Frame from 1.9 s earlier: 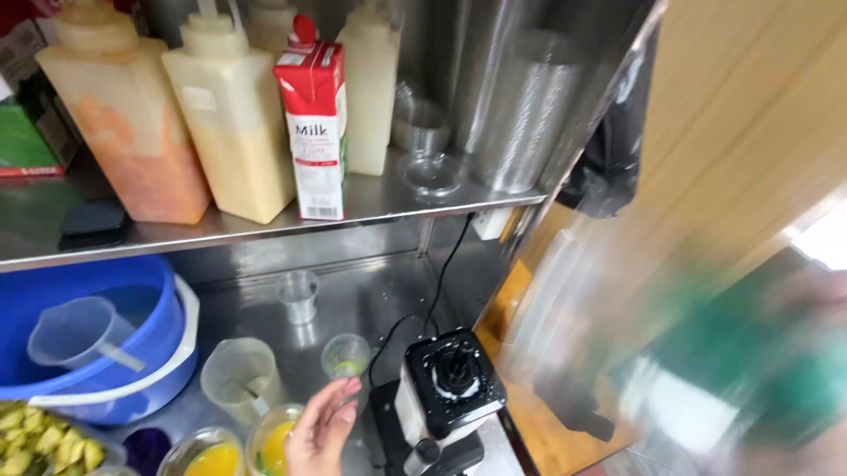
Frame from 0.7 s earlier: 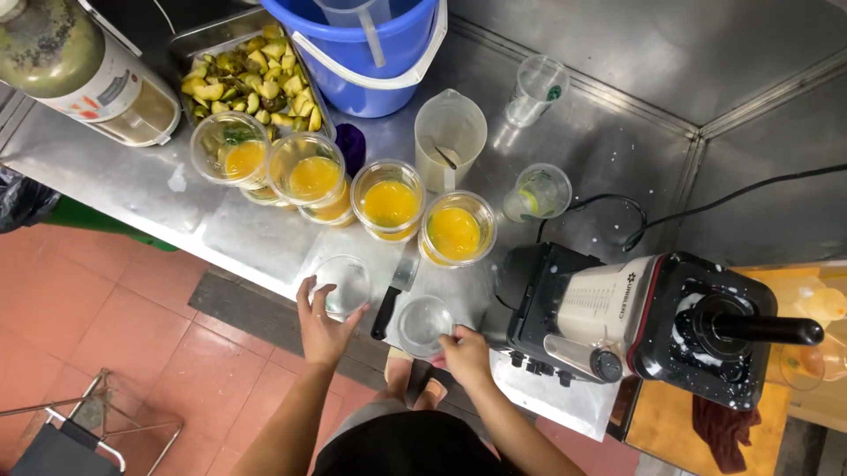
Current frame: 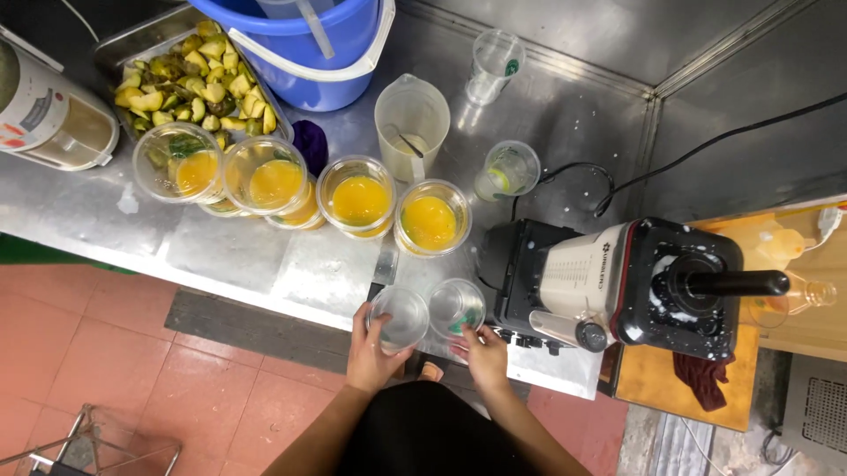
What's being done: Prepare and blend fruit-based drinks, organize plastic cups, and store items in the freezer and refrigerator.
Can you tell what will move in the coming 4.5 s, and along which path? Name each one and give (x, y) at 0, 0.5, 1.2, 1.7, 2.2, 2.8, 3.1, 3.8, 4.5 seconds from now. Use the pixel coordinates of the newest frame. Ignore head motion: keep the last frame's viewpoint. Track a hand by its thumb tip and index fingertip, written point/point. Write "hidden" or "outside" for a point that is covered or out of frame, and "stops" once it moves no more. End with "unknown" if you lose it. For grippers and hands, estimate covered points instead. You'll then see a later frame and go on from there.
clear plastic cup with green logo: (397, 317) (374, 311) (373, 310) (373, 310) (373, 310) (373, 310) hidden hidden hidden
clear plastic cup with green logo: (455, 308) (435, 313) (435, 312) (435, 312) (435, 312) hidden hidden hidden hidden
clear blender jar: (589, 280) (589, 280) (616, 281) (578, 312) (561, 328) (516, 322) (482, 336) (455, 351) (433, 351)
black blender lid with tamper: (683, 288) (683, 288) (727, 278) (653, 286) (569, 334) (522, 395) (399, 377) (347, 306) (337, 295)
left hand: (410, 347)/(388, 316) (393, 347)/(355, 294) (358, 344)/(317, 295) (410, 324)/(400, 297) (670, 398)/(589, 320) (567, 425)/(487, 370) (393, 412)/(369, 347) (341, 329)/(329, 289) (336, 315)/(322, 284)
right hand: (466, 326)/(461, 331) (465, 327)/(464, 332) (605, 319)/(620, 314) (645, 366)/(657, 359) (582, 361)/(593, 345) (551, 384)/(574, 388) (526, 383)/(550, 382) (432, 359)/(465, 348) (394, 354)/(439, 345)

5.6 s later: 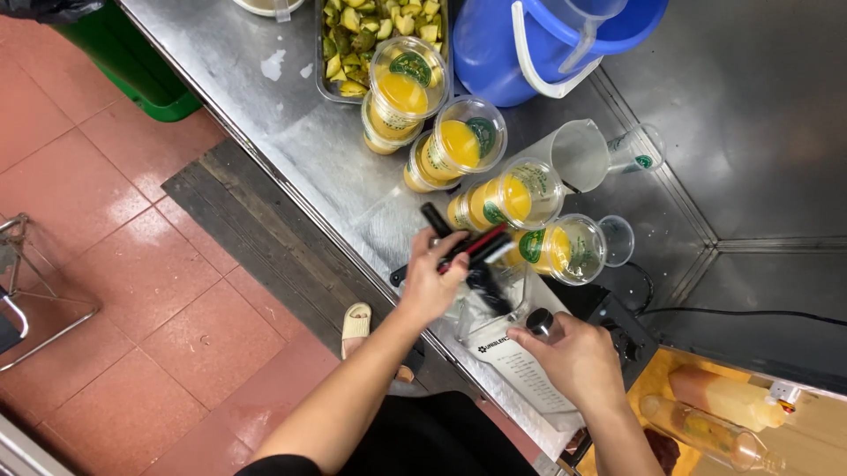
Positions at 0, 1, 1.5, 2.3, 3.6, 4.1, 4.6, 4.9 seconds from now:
clear blender jar: (513, 350) (513, 348) (513, 348) (507, 351) (506, 347) (496, 348) (503, 352) (505, 351)
black blender lid with tamper: (476, 250) (488, 253) (494, 260) (473, 260) (468, 254) (476, 262) (463, 252) (464, 248)
left hand: (467, 261)/(460, 234) (474, 268)/(475, 239) (479, 270)/(478, 243) (468, 277)/(465, 244) (466, 272)/(461, 241) (466, 275)/(462, 246) (452, 261)/(452, 236) (459, 261)/(457, 234)
right hand: (513, 336)/(555, 351) (520, 349)/(549, 361) (516, 345)/(550, 360) (507, 344)/(539, 353) (507, 337)/(538, 344) (499, 335)/(539, 348) (504, 339)/(543, 352) (506, 337)/(543, 345)

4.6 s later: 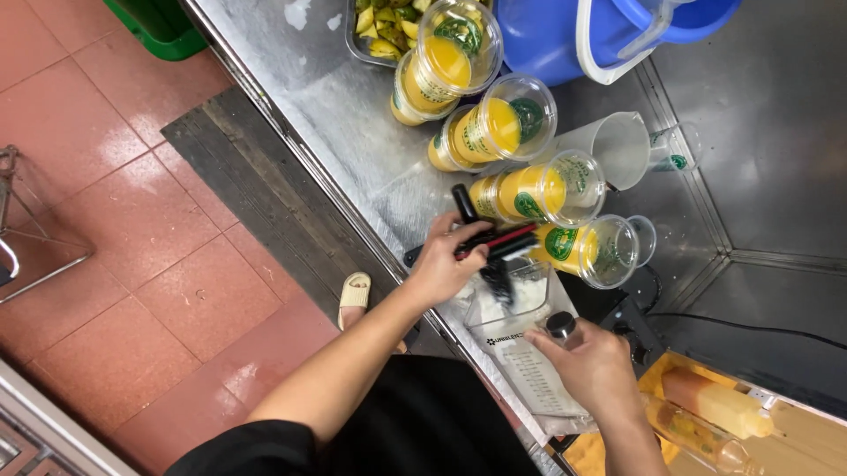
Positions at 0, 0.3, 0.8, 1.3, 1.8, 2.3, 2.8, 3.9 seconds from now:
black blender lid with tamper: (496, 242) (499, 239) (522, 255) (505, 241) (506, 243) (518, 260) (503, 239) (501, 242)
left hand: (484, 251)/(485, 224) (492, 252)/(492, 223) (507, 266)/(507, 235) (496, 255)/(498, 225) (491, 249)/(494, 225) (506, 265)/(508, 236) (491, 249)/(493, 221) (489, 261)/(490, 225)

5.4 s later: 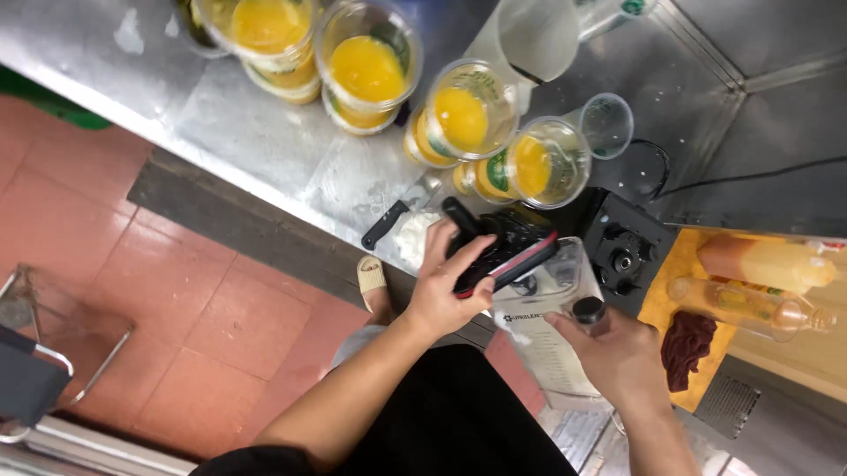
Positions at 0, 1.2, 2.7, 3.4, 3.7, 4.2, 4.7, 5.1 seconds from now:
clear blender jar: (552, 327) (546, 321) (550, 313) (552, 328) (553, 322) (553, 323) (535, 313) (548, 310)
black blender lid with tamper: (503, 251) (500, 234) (475, 221) (497, 241) (482, 229) (504, 239) (481, 222) (477, 222)
left hand: (486, 282)/(486, 237) (489, 261)/(482, 221) (472, 244)/(464, 209) (483, 264)/(476, 223) (480, 265)/(469, 222) (494, 270)/(483, 225) (476, 255)/(465, 213) (479, 259)/(468, 218)
right hand: (551, 324)/(588, 341) (539, 308)/(591, 312) (542, 301)/(594, 307) (552, 315)/(595, 330) (551, 312)/(597, 324) (551, 313)/(599, 327) (537, 310)/(584, 318) (543, 308)/(594, 317)

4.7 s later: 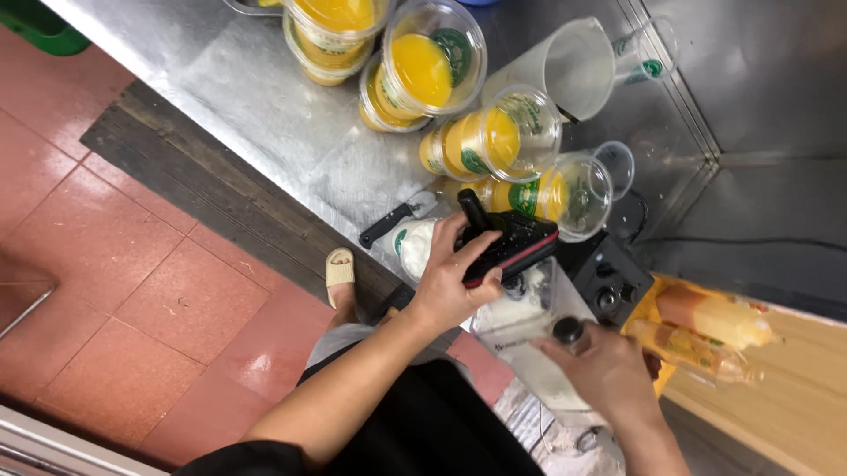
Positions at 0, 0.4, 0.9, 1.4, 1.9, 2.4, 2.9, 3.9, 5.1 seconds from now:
clear blender jar: (536, 341) (547, 340) (546, 341) (548, 346) (549, 349) (553, 345) stops
black blender lid with tamper: (508, 246) (503, 244) (511, 256) (507, 254) (509, 254) (507, 249) (540, 267) (516, 258) (506, 257)
left hand: (496, 276)/(495, 234) (498, 281)/(496, 239) (497, 281)/(496, 241) (499, 280)/(497, 240) (495, 275)/(490, 235) (502, 284)/(496, 242) (523, 294)/(521, 251) (503, 288)/(500, 248) (490, 285)/(492, 245)
right hand: (541, 339)/(581, 353) (544, 337)/(589, 354) (541, 337)/(585, 347) (539, 341)/(583, 349) (541, 346)/(590, 354) (549, 344)/(596, 358) (551, 344)/(598, 353) (551, 347)/(595, 354) (557, 353)/(597, 366)

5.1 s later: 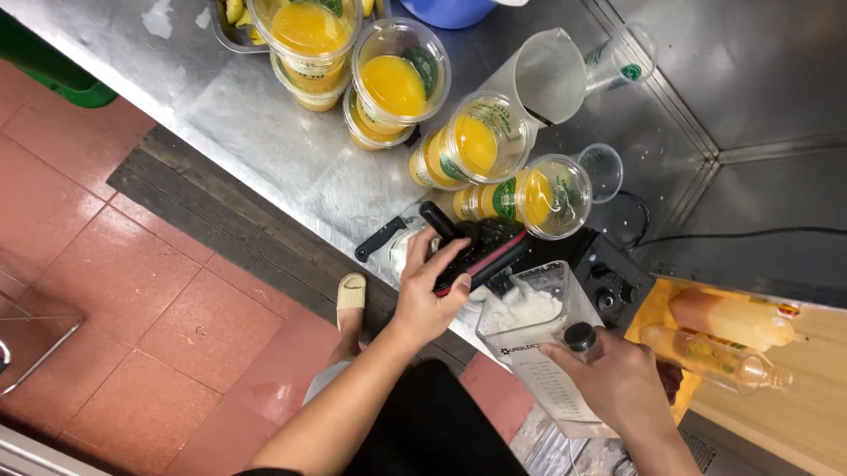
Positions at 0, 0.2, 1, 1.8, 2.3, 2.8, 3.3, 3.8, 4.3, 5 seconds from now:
clear blender jar: (545, 346) (542, 357) (559, 373) (553, 352) (541, 345) (536, 346) (546, 347) (548, 348) (551, 360) (678, 475)
black blender lid with tamper: (480, 257) (486, 254) (510, 265) (519, 292) (498, 277) (493, 268) (502, 267) (523, 279) (501, 265) outside
left hand: (467, 285)/(465, 245) (473, 290)/(471, 245) (496, 309)/(504, 265) (494, 317)/(501, 276) (483, 306)/(482, 267) (480, 293)/(478, 257) (488, 299)/(489, 260) (501, 300)/(506, 262) (486, 298)/(493, 257) outside
right hand: (545, 353)/(587, 365) (550, 366)/(583, 376) (567, 409)/(597, 424) (547, 368)/(595, 384) (532, 347)/(583, 357) (534, 351)/(580, 361) (540, 357)/(585, 369) (538, 361)/(578, 372) (552, 377)/(583, 385) (681, 468)/(703, 469)

